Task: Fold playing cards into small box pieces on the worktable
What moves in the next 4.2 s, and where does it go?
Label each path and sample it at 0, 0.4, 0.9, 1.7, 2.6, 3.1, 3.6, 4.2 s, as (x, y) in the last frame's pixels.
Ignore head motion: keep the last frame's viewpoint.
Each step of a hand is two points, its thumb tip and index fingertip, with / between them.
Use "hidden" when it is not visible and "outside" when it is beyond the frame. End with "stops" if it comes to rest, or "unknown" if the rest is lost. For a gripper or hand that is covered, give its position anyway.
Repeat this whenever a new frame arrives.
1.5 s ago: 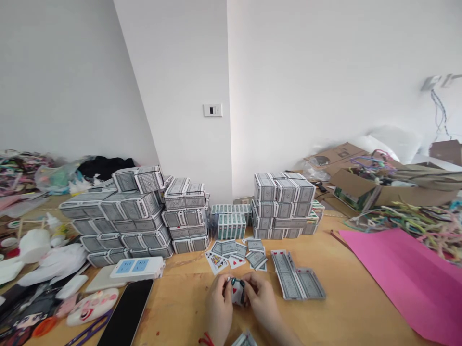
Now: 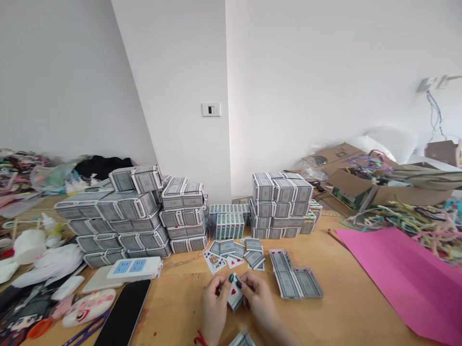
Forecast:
folded playing cards with red hearts: (235, 292) (237, 283) (239, 291) (239, 293) (241, 284) (238, 291) (237, 286) (238, 290)
left hand: (232, 279)/(232, 291) (228, 277)/(231, 274) (229, 279)/(232, 281) (230, 280)/(232, 299) (232, 282)/(234, 291) (231, 279)/(234, 289) (230, 279)/(233, 289) (231, 280)/(234, 297)
right hand: (237, 281)/(241, 291) (243, 275)/(245, 283) (243, 275)/(248, 294) (244, 277)/(246, 301) (248, 274)/(248, 286) (243, 277)/(242, 293) stops

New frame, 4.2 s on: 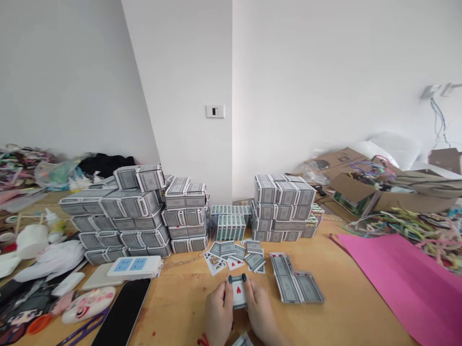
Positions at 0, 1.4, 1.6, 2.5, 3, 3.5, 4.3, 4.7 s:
folded playing cards with red hearts: (239, 292) (236, 278) (234, 279) (235, 282) (237, 284) (235, 286) (235, 291) (238, 292)
left hand: (232, 282)/(234, 299) (239, 286)/(239, 291) (234, 283)/(229, 269) (233, 283)/(231, 270) (230, 284)/(231, 269) (233, 286)/(236, 272) (228, 281)/(230, 274) (231, 282)/(233, 276)
right hand: (244, 279)/(240, 297) (245, 279)/(240, 273) (243, 281)/(237, 273) (244, 279)/(238, 272) (247, 276)/(243, 267) (242, 280)/(238, 270) (241, 281)/(236, 280) (245, 276)/(238, 278)

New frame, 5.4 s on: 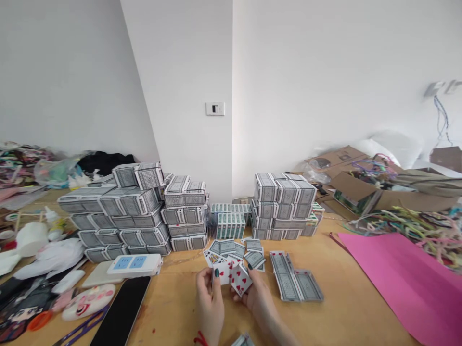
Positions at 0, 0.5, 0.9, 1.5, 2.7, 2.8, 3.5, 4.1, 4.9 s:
left hand: (217, 276)/(214, 272) (233, 286)/(233, 271) (232, 283)/(232, 268) (238, 288)/(244, 275) (237, 290)/(236, 266) (237, 292)/(234, 265) (239, 292)/(235, 265) (237, 291)/(232, 267) (236, 289)/(231, 266)
right hand: (249, 268)/(240, 271) (244, 275)/(242, 270) (246, 275)/(242, 268) (254, 270)/(249, 265) (250, 272)/(249, 259) (246, 275)/(246, 259) (245, 274)/(244, 262) (238, 280)/(239, 266) (238, 279)/(238, 267)

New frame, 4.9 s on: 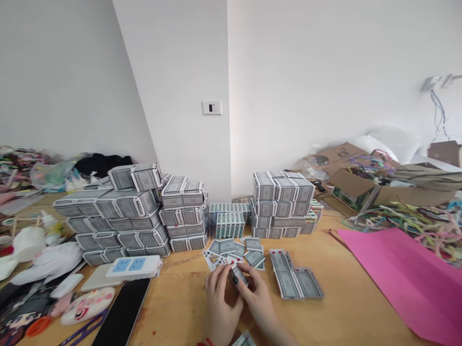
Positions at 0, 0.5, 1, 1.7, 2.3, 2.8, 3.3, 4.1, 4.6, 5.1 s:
left hand: (235, 289)/(230, 266) (234, 289)/(230, 266) (235, 289)/(232, 266) (237, 292)/(233, 269) (228, 275)/(235, 268) (229, 280)/(238, 279) (231, 283)/(237, 280) (246, 296)/(243, 270) (245, 293)/(241, 268) (246, 297)/(241, 269)
right hand: (237, 279)/(237, 266) (238, 279)/(237, 265) (239, 281)/(235, 267) (241, 285)/(230, 272) (238, 284)/(242, 260) (237, 291)/(240, 262) (235, 296)/(237, 264) (240, 284)/(239, 262) (243, 282)/(241, 263) (246, 281)/(242, 264)

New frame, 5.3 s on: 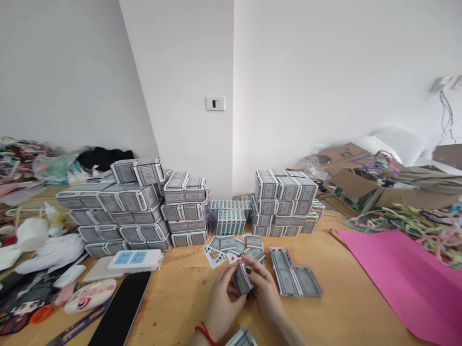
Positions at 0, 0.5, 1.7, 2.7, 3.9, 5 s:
folded playing cards with red hearts: (242, 279) (240, 278) (240, 276) (240, 279) (232, 273) (237, 290)
left hand: (243, 296)/(242, 266) (239, 291)/(239, 265) (235, 290)/(236, 263) (231, 292)/(240, 265) (226, 283)/(230, 259) (236, 280)/(236, 283)
right hand: (247, 274)/(243, 259) (244, 271)/(242, 259) (245, 269)/(242, 284) (245, 273)/(239, 273) (237, 278)/(233, 282) (244, 273)/(239, 289)

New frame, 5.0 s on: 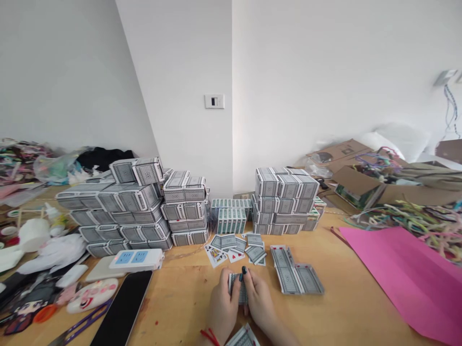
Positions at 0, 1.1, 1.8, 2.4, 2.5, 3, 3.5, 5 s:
folded playing cards with red hearts: (238, 288) (238, 290) (240, 287) (244, 280) (243, 279) (238, 287) (236, 289) (217, 259)
left hand: (237, 279)/(237, 282) (236, 281)/(235, 297) (237, 282)/(236, 300) (242, 283)/(237, 305) (242, 282)/(239, 303) (232, 274)/(235, 288) (232, 275)/(232, 295) (220, 275)/(220, 268)
right hand: (245, 271)/(240, 287) (244, 277)/(241, 296) (247, 269)/(246, 283) (253, 265)/(249, 276) (253, 264)/(249, 272) (243, 274)/(243, 290) (241, 275)/(241, 294) (248, 275)/(243, 266)

